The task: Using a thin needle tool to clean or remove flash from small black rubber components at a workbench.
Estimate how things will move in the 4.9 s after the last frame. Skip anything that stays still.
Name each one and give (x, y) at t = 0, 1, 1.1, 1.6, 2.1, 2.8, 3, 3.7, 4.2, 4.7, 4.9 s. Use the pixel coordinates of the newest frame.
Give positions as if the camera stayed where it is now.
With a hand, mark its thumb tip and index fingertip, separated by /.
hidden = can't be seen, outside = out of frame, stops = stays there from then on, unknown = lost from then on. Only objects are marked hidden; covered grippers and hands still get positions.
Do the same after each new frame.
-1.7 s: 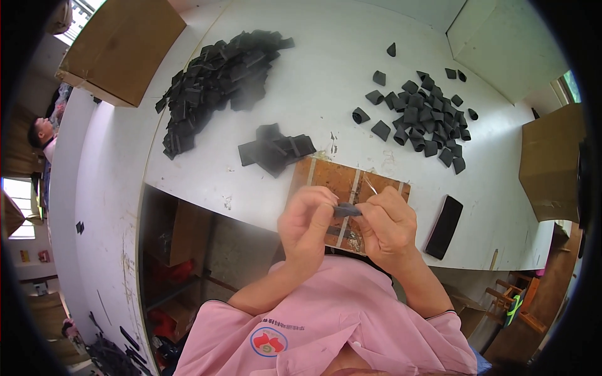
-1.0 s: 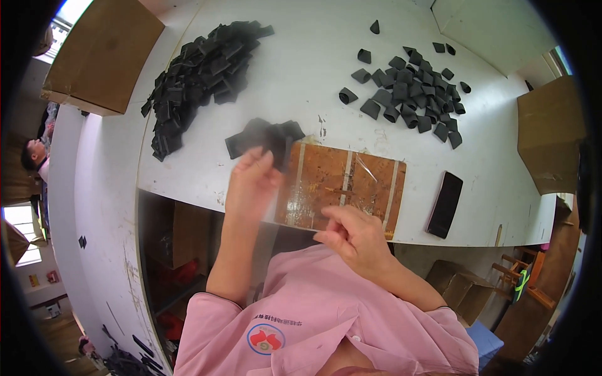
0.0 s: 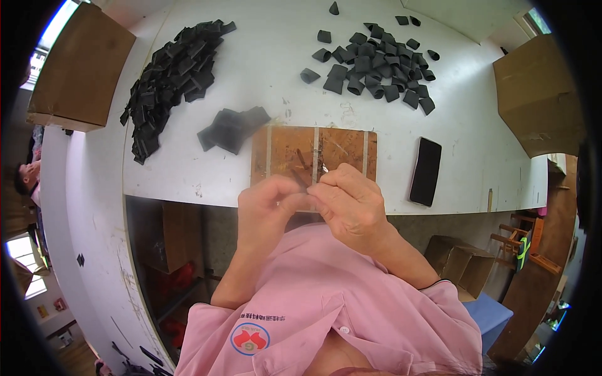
black rubber sleeve: (307, 191) (278, 165) (290, 164) (281, 152) (278, 151) (356, 17) hidden hidden hidden hidden hidden
black rubber sleeve: hidden hidden hidden hidden hidden (230, 137) (242, 145) (310, 189) (297, 172) (301, 184) (291, 158)
left hand: (301, 195)/(297, 193) (264, 158)/(275, 142) (271, 156)/(280, 144) (268, 155)/(273, 148) (272, 159)/(274, 153) (228, 140)/(215, 131) (233, 147)/(228, 144) (290, 197)/(291, 187) (289, 184)/(286, 179) (282, 175)/(281, 162) (264, 163)/(276, 143)
right hand: (314, 203)/(317, 192) (302, 144)/(306, 163) (303, 148)/(306, 164) (294, 179)/(307, 148) (311, 170)/(311, 158) (369, 97)/(352, 108) (317, 185)/(317, 183) (314, 178)/(302, 189) (307, 179)/(308, 172) (310, 170)/(312, 186) (299, 141)/(305, 163)

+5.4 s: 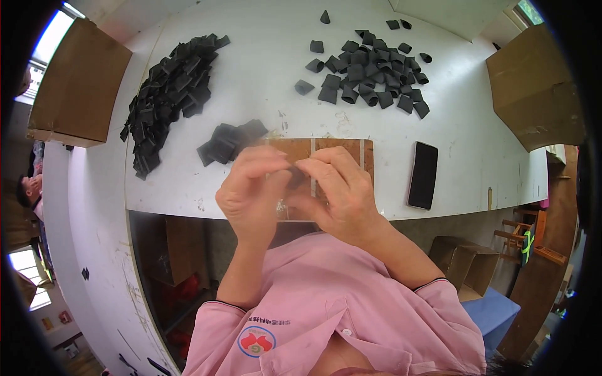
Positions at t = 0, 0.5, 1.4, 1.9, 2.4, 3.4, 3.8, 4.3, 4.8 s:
black rubber sleeve: (295, 176) (286, 176) (367, 110) (332, 24) stops
black rubber sleeve: hidden hidden (247, 129) (259, 132) (293, 199) (296, 184) (298, 196) (293, 179) (277, 169)
left hand: (287, 175)/(285, 159) (259, 173)/(266, 174) (286, 168)/(279, 161) (253, 144)/(255, 137) (283, 210)/(291, 208) (293, 194)/(290, 190) (287, 193)/(284, 183) (280, 173)/(283, 160) (256, 169)/(260, 163)
right hand: (294, 194)/(305, 166) (308, 181)/(308, 169) (343, 125)/(335, 121) (311, 202)/(311, 201) (297, 198)/(293, 200) (312, 196)/(310, 188) (315, 190)/(312, 197) (301, 161)/(306, 179) (298, 185)/(306, 167)

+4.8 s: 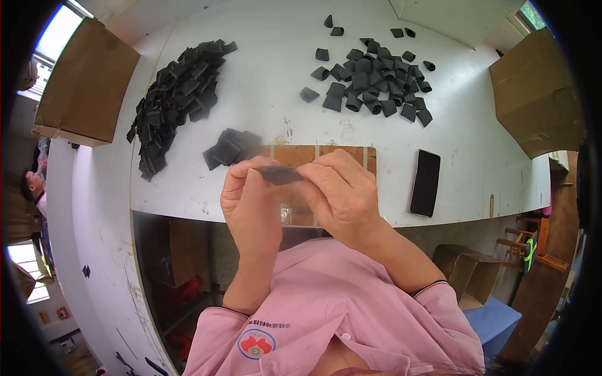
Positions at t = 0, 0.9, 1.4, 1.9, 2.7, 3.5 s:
black rubber sleeve: (279, 175) (360, 74) hidden hidden hidden hidden
black rubber sleeve: hidden hidden (270, 156) (316, 199) (309, 191) (303, 187)
left hand: (259, 175)/(263, 169) (266, 158)/(262, 152) (266, 172)/(262, 168) (297, 220)/(299, 206) (299, 201)/(292, 193) (281, 181)/(289, 165)
right hand: (301, 191)/(308, 174) (358, 118)/(349, 113) (311, 201)/(312, 206) (324, 187)/(314, 196) (319, 193)/(321, 188) (306, 169)/(309, 185)

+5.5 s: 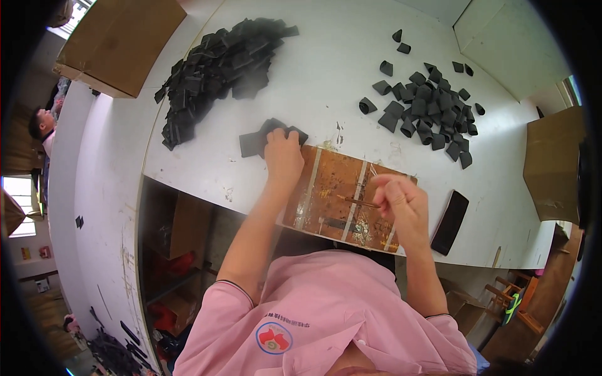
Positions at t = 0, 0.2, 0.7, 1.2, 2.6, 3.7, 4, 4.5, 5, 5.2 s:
black rubber sleeve: (294, 136) (289, 139) (352, 237) (356, 230) (363, 224) (358, 220) (364, 218) (364, 206) (348, 200) (356, 205)
left hand: (295, 144)/(293, 137) (290, 145)/(290, 144) (339, 222)/(347, 221) (345, 227)/(344, 225) (358, 230)/(356, 226) (349, 219)/(349, 207) (337, 209)/(345, 192) (359, 202)/(361, 178) (326, 192)/(335, 195) (338, 199)/(343, 201)
right hand: (402, 173)/(389, 172) (364, 218)/(360, 215) (363, 222)/(362, 222) (364, 220)/(372, 215) (369, 225)/(373, 226) (370, 219)/(368, 223) (380, 207)/(374, 224) (370, 210)/(384, 190) (367, 209)/(376, 199) (364, 215)/(373, 204)

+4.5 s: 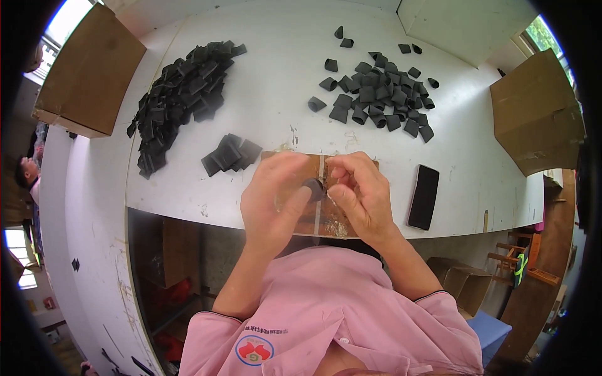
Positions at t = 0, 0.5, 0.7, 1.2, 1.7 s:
black rubber sleeve: (313, 190) (295, 187) (305, 191) (302, 192) (303, 186)
left hand: (307, 187)/(303, 164) (272, 183)/(281, 184) (284, 188)/(290, 189) (278, 193)/(284, 191) (309, 189)/(303, 182)
right hand: (320, 193)/(332, 172) (319, 194)/(323, 181) (319, 200)/(324, 187) (322, 190)/(316, 178) (320, 190)/(319, 180)

